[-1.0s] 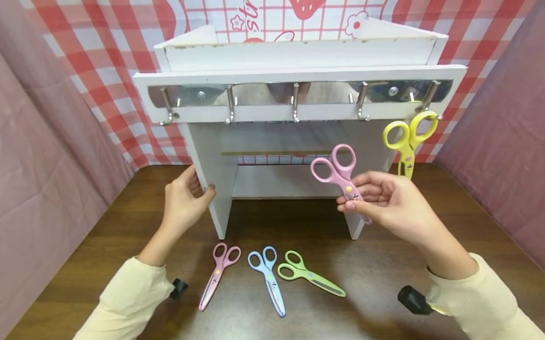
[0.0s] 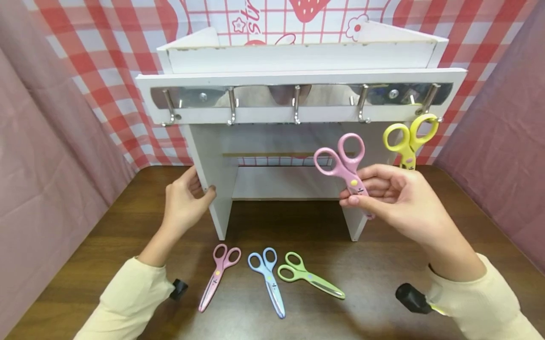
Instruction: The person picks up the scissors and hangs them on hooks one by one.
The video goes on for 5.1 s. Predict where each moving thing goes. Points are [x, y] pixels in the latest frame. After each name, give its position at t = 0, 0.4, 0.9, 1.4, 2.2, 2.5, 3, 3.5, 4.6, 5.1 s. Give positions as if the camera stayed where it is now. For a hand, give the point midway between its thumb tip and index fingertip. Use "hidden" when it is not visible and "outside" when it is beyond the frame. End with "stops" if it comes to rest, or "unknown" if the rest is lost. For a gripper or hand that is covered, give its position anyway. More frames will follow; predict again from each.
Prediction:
pink scissors: [351, 178] [357, 175] [363, 172] [369, 167] [367, 160] [364, 161] [364, 159] [360, 162] [350, 155] [350, 155]
right hand: [354, 192] [360, 189] [367, 185] [373, 180] [371, 176] [369, 178] [367, 177] [363, 182] [346, 226] [331, 251]

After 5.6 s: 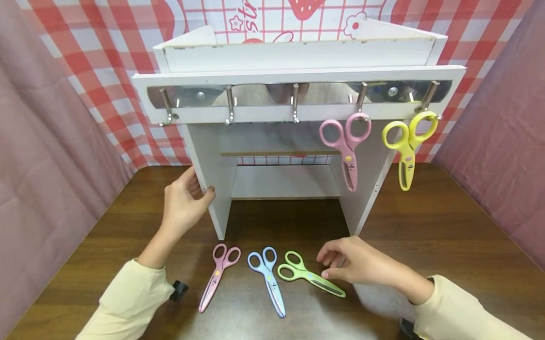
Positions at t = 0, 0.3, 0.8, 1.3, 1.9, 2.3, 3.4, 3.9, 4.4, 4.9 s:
green scissors: [306, 274] [306, 274] [306, 274] [306, 274] [306, 275] [308, 275] [314, 274] [314, 272] [313, 265] [311, 259]
right hand: [324, 268] [321, 274] [317, 280] [319, 283] [321, 281] [323, 280] [328, 283] [328, 282] [326, 274] [325, 267]

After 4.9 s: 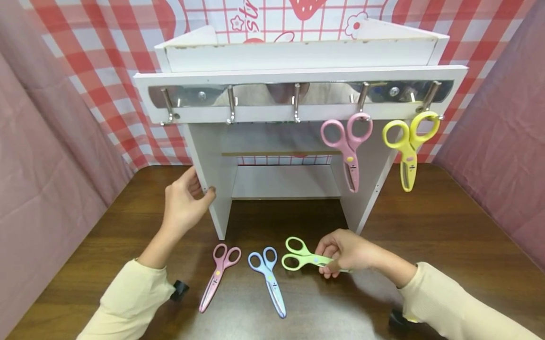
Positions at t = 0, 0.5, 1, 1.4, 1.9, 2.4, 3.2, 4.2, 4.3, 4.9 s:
green scissors: [312, 259] [311, 253] [310, 248] [310, 244] [309, 233] [313, 221] [320, 207] [326, 186] [326, 183] [323, 173]
right hand: [326, 267] [325, 263] [325, 257] [323, 253] [319, 243] [322, 231] [329, 219] [334, 197] [334, 195] [332, 184]

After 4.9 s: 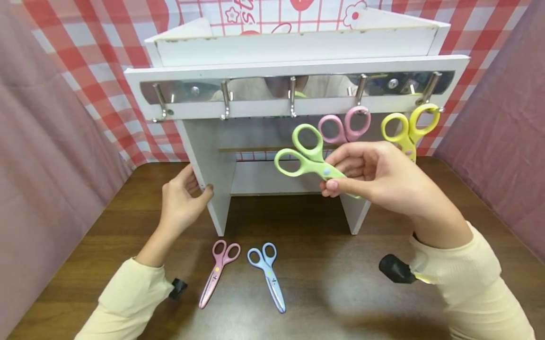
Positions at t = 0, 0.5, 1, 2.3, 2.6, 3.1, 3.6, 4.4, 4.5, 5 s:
green scissors: [321, 168] [313, 161] [305, 150] [290, 149] stops
right hand: [329, 180] [321, 175] [314, 164] [295, 199] [285, 220] [276, 254] [277, 276] [282, 277] [284, 274] [286, 271]

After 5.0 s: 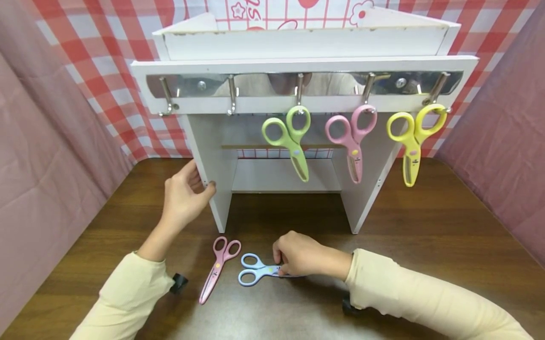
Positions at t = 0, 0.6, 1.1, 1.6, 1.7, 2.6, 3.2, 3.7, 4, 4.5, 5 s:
blue scissors: [269, 270] [269, 270] [269, 267] [271, 266] [271, 266] [275, 265] [274, 258] [273, 250] [273, 246] [271, 245] [268, 239]
right hand: [286, 269] [288, 270] [288, 267] [291, 270] [291, 271] [293, 271] [293, 265] [291, 261] [290, 258] [288, 254] [284, 250]

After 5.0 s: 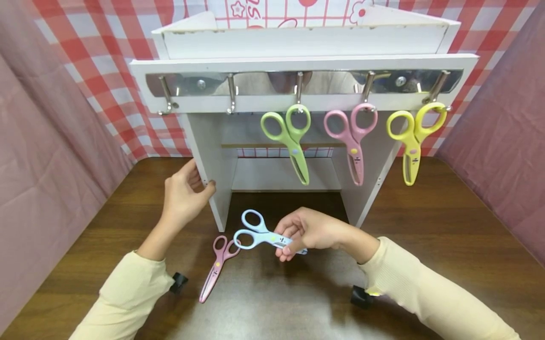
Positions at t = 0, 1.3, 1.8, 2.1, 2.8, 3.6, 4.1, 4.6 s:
blue scissors: [268, 238] [250, 220] [251, 205] [248, 193] [245, 181] [242, 166] [243, 153] [238, 153]
right hand: [284, 249] [267, 234] [266, 218] [264, 208] [259, 196] [254, 184] [254, 175] [253, 187]

